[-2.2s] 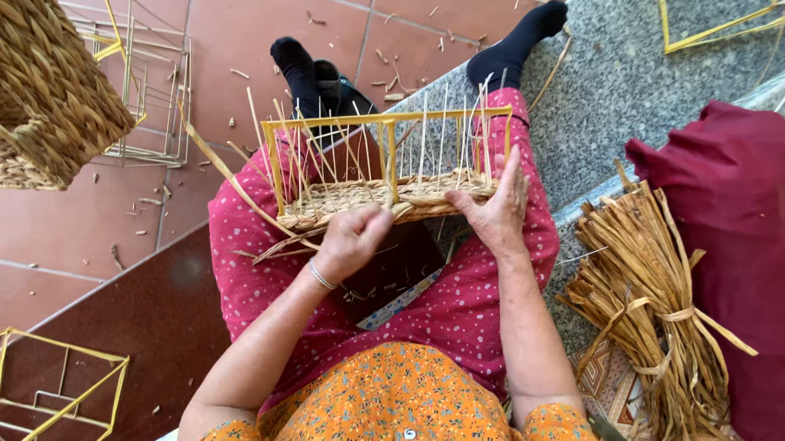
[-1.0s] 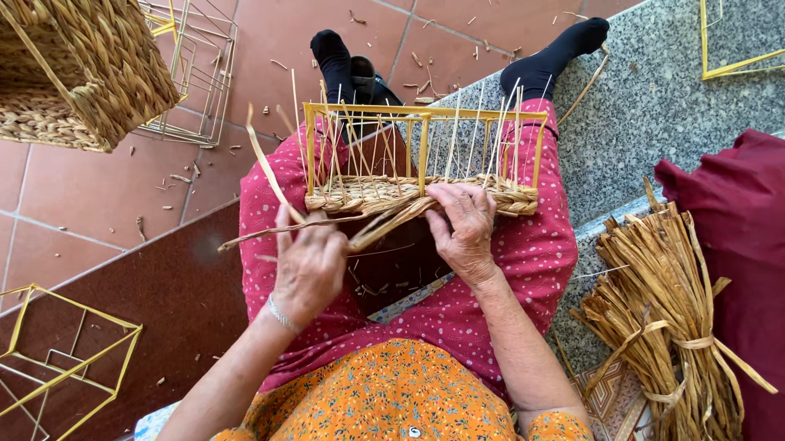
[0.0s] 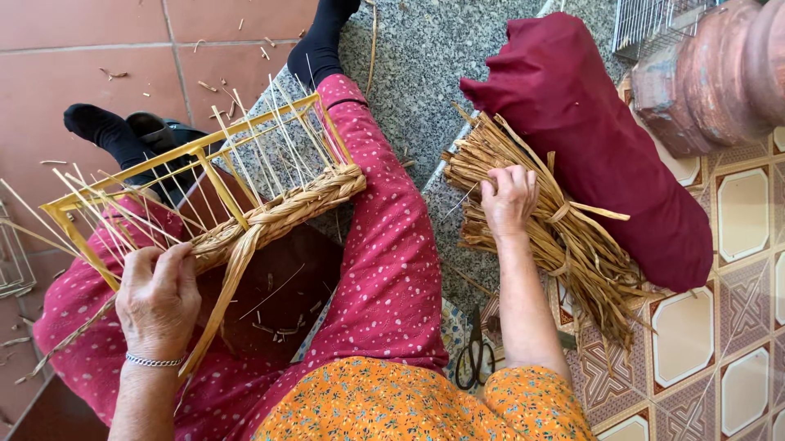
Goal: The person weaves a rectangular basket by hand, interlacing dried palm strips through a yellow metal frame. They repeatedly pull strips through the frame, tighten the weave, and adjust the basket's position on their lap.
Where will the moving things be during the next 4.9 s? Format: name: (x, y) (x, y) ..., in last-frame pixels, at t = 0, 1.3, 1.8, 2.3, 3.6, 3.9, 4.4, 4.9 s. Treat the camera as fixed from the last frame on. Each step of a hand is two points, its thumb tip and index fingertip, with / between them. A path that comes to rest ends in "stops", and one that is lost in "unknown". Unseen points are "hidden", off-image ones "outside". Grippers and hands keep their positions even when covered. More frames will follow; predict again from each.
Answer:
long dried palm strip: (491, 172) hidden (221, 374) (144, 380) (184, 355) (190, 318) (55, 334) (131, 307)
right hand: (486, 178)/(489, 176) (243, 256)/(218, 256) (253, 257)/(236, 255) (230, 234)/(220, 229) (211, 233)/(219, 231) (207, 231)/(192, 224) (207, 245)/(197, 237) (208, 245)/(194, 239)

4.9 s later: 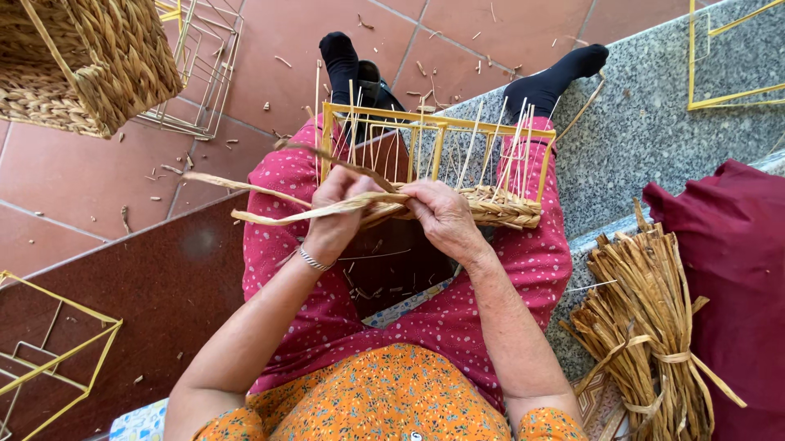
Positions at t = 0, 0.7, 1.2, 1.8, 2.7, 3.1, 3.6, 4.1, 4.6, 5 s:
long dried palm strip: (325, 211) (270, 236) (276, 244) (272, 142) hidden hidden hidden hidden hidden hidden
left hand: (367, 183)/(371, 181) (353, 214)/(354, 196) (366, 253)/(360, 231) (360, 216)/(373, 193) (362, 238)/(369, 218) (335, 217)/(328, 192) (341, 224)/(337, 207) (336, 210)/(338, 201) (360, 185)/(352, 165) (329, 198)/(350, 201)
right hand: (407, 202)/(401, 191) (394, 202)/(399, 203) (392, 189)/(390, 176) (387, 197)/(387, 188) (382, 197)/(384, 192) (379, 202)/(385, 199) (382, 184)/(393, 172) (378, 214)/(372, 195) (383, 200)/(378, 193) (377, 197)/(373, 189)

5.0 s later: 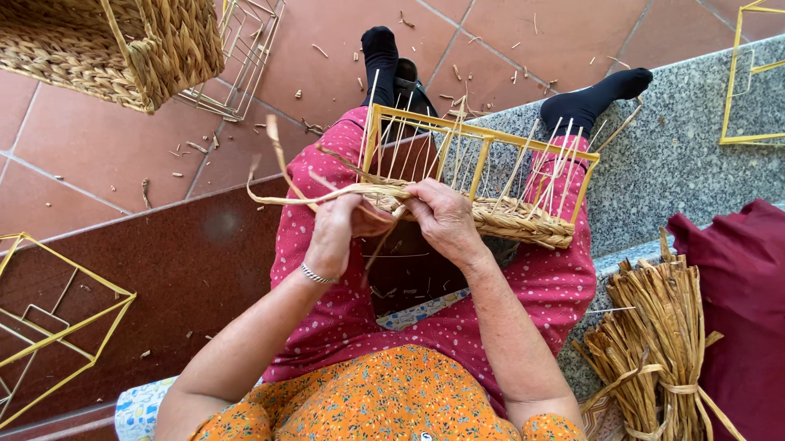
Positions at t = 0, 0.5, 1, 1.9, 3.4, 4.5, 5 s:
partly woven basket on yellow frame: (475, 181) (475, 180) (475, 180) (476, 180) (474, 179) (479, 172) (475, 164)
left hand: (359, 195)/(379, 200) (356, 207)/(352, 187) (373, 228)/(360, 198) (379, 193)/(374, 181) (366, 193)/(356, 191) (378, 200)/(375, 203) (377, 192)/(373, 192)
right hand: (407, 199)/(405, 191) (398, 207)/(397, 204) (398, 189)/(412, 173) (400, 198)/(397, 192) (393, 187)/(399, 169) (618, 252)/(631, 250) (667, 329)/(668, 328)

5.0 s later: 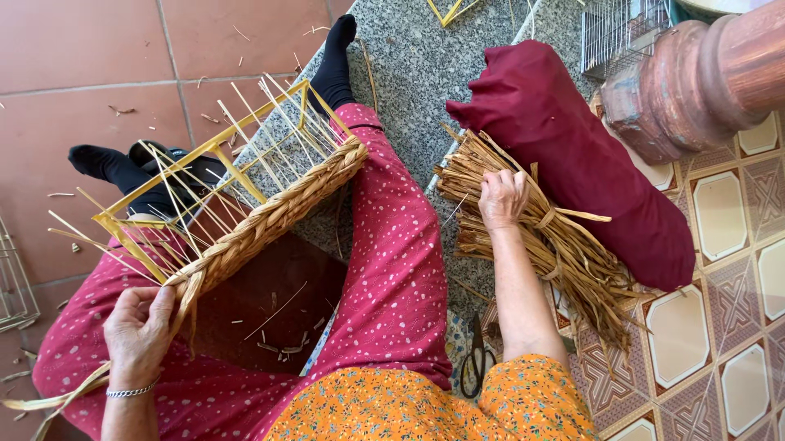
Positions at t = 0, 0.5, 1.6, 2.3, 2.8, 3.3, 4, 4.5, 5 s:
partly woven basket on yellow frame: (239, 190) (240, 190) (191, 206) (189, 212) (201, 203) (186, 217) (232, 193) (222, 202) (223, 197)
long dried palm strip: (485, 174) (427, 180) outside outside outside outside (19, 372) (13, 367) (8, 376)
left hand: (168, 289)/(167, 292) (182, 294)/(165, 283) outside (161, 294)/(144, 292) (162, 319)/(137, 311) (92, 321)/(78, 320) (156, 270)/(150, 246) (124, 297)/(134, 295) outside
right hand: (485, 180)/(485, 179) (438, 185)/(436, 179) (235, 262)/(223, 247) (165, 310)/(156, 309) (163, 276)/(141, 254) (151, 304)/(126, 296) (148, 295)/(152, 287) (133, 293)/(152, 283) (138, 282)/(141, 263)

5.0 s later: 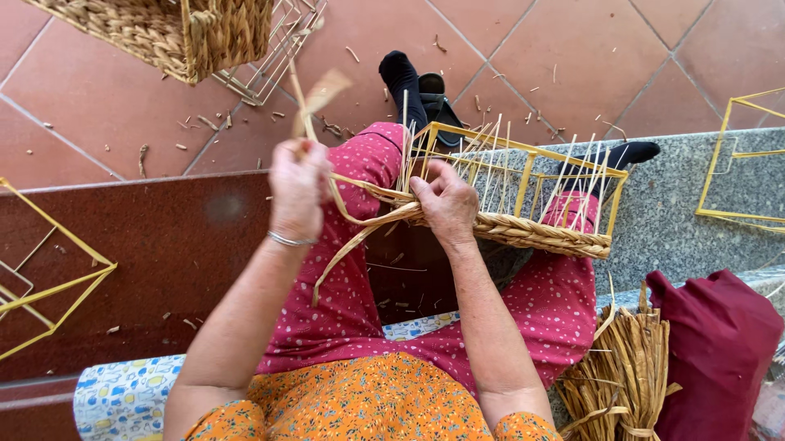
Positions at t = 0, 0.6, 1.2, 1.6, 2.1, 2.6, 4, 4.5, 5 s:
partly woven basket on yellow frame: (515, 194) (511, 194) (508, 197) (512, 196) (500, 169) (562, 233) (564, 245) (563, 243) (572, 250)
long dried palm strip: (319, 153) (306, 141) (322, 146) (314, 129) hidden hidden hidden hidden hidden
left hand: (320, 147)/(314, 143) (398, 237)/(382, 206) (390, 199)/(388, 194) (387, 178)/(387, 155) (393, 211)/(366, 157) (461, 250)/(459, 209) (553, 281)/(558, 295) (615, 294)/(607, 279) (549, 319)/(575, 276)
right hand: (415, 181)/(426, 172) (411, 182)/(425, 165) (416, 183)/(420, 168) (411, 193)/(420, 176) (563, 215)/(570, 187) (598, 299)/(633, 274) (592, 308)/(598, 299) (587, 316)/(588, 306) (588, 310)/(589, 301)

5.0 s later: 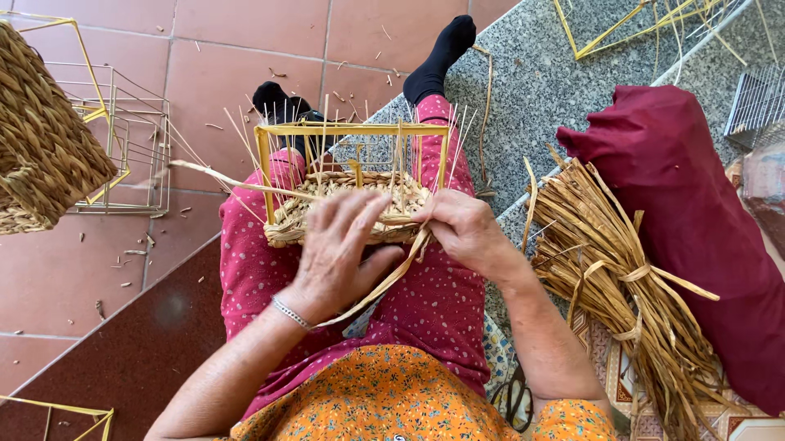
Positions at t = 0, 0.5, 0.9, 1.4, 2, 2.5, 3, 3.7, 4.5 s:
curved dried palm strip: (530, 206) (530, 206) (530, 206) (530, 206) (530, 206) (530, 206) (525, 211) (485, 285) (240, 226)
left hand: (393, 250)/(381, 203) (398, 272)/(386, 237) (359, 243)/(369, 224) (395, 220)/(385, 217) (407, 274)/(405, 259) (350, 235)/(346, 233) (354, 225)/(347, 220) (462, 321)/(494, 271) (314, 229)/(325, 215)
right hand: (424, 220)/(416, 212) (422, 203)/(419, 184) (429, 242)/(414, 211) (422, 231)/(415, 218) (404, 219)/(405, 210) (393, 218)/(402, 217) (509, 234)/(525, 228) (495, 307)/(496, 303) (395, 227)/(403, 206)

